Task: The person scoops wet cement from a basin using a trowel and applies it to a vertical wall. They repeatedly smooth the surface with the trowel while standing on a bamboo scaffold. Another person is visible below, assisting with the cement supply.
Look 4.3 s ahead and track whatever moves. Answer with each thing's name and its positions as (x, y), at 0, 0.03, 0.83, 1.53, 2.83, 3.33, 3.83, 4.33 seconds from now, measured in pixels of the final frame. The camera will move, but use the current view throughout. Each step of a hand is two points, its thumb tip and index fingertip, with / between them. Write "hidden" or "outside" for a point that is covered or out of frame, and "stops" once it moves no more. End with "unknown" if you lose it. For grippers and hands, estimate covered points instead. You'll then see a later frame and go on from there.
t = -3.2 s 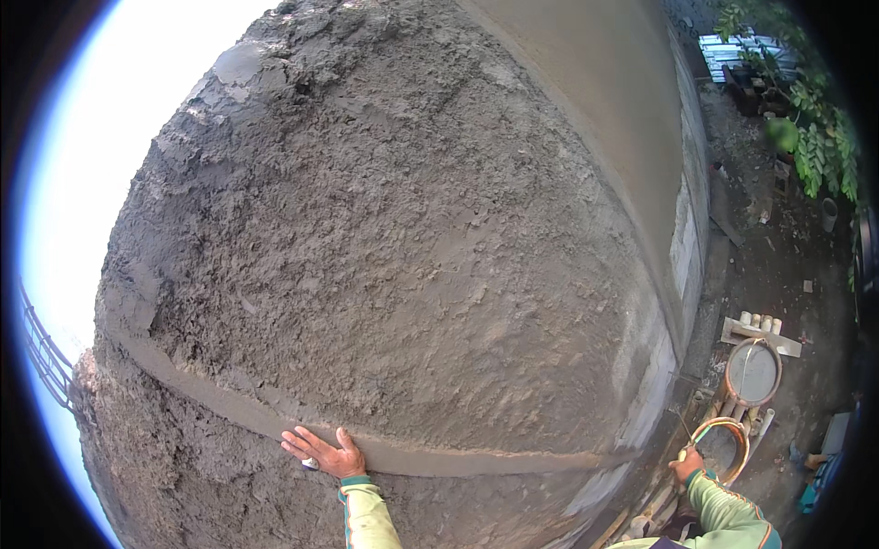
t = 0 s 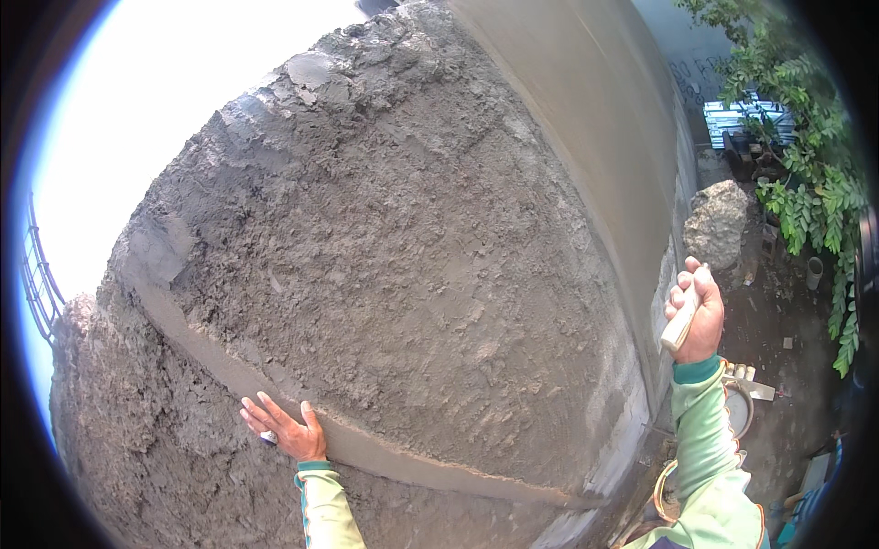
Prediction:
wooden-handled trowel: (705, 254) (706, 230) (394, 177) (769, 488) (694, 495) (678, 497) (678, 509) (646, 512)
orange cement bucket: (673, 490) (673, 490) (673, 490) (673, 490) (681, 470) (682, 471) (682, 479) (648, 477)
left hand: (302, 403)/(259, 394) (295, 398)/(254, 389) (279, 394)/(241, 384) (271, 384)/(234, 375) (659, 504)/(658, 496) (662, 501)/(661, 498) (664, 512)/(665, 512) (620, 533)/(622, 526)
right hand: (702, 272)/(693, 258) (700, 249)/(693, 234) (403, 232)/(408, 212) (753, 497)/(765, 493) (696, 494)/(698, 499) (685, 502)/(686, 512) (686, 507)/(692, 512) (663, 525)/(664, 523)

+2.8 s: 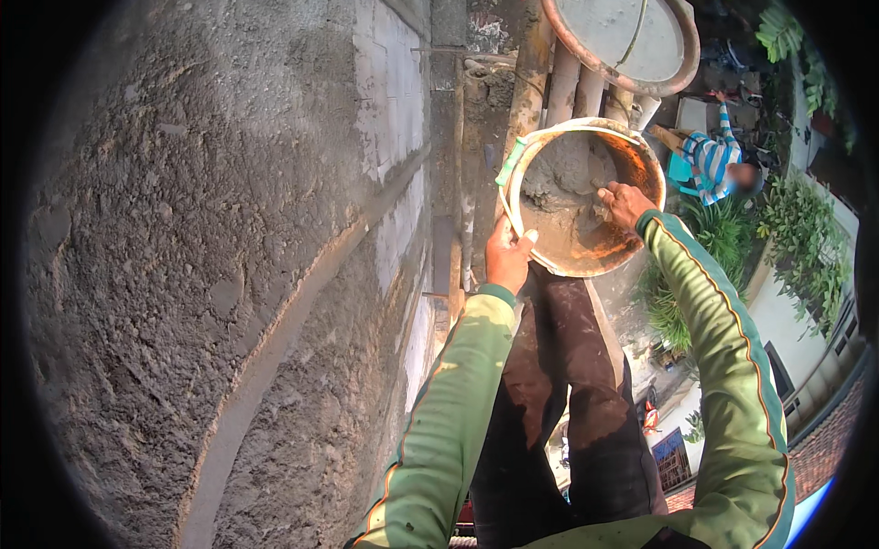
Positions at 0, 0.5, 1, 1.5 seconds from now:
wooden-handled trowel: (593, 189) (567, 211) (572, 224) (533, 352)
orange cement bucket: (582, 196) (585, 200) (589, 202) (510, 352)
left hand: (530, 234)/(516, 209) (537, 231)/(527, 215) (550, 243)/(549, 238) (496, 397)/(488, 370)
right hand: (600, 189)/(605, 195) (593, 227)/(599, 242) (592, 225)/(605, 228) (597, 394)/(594, 367)

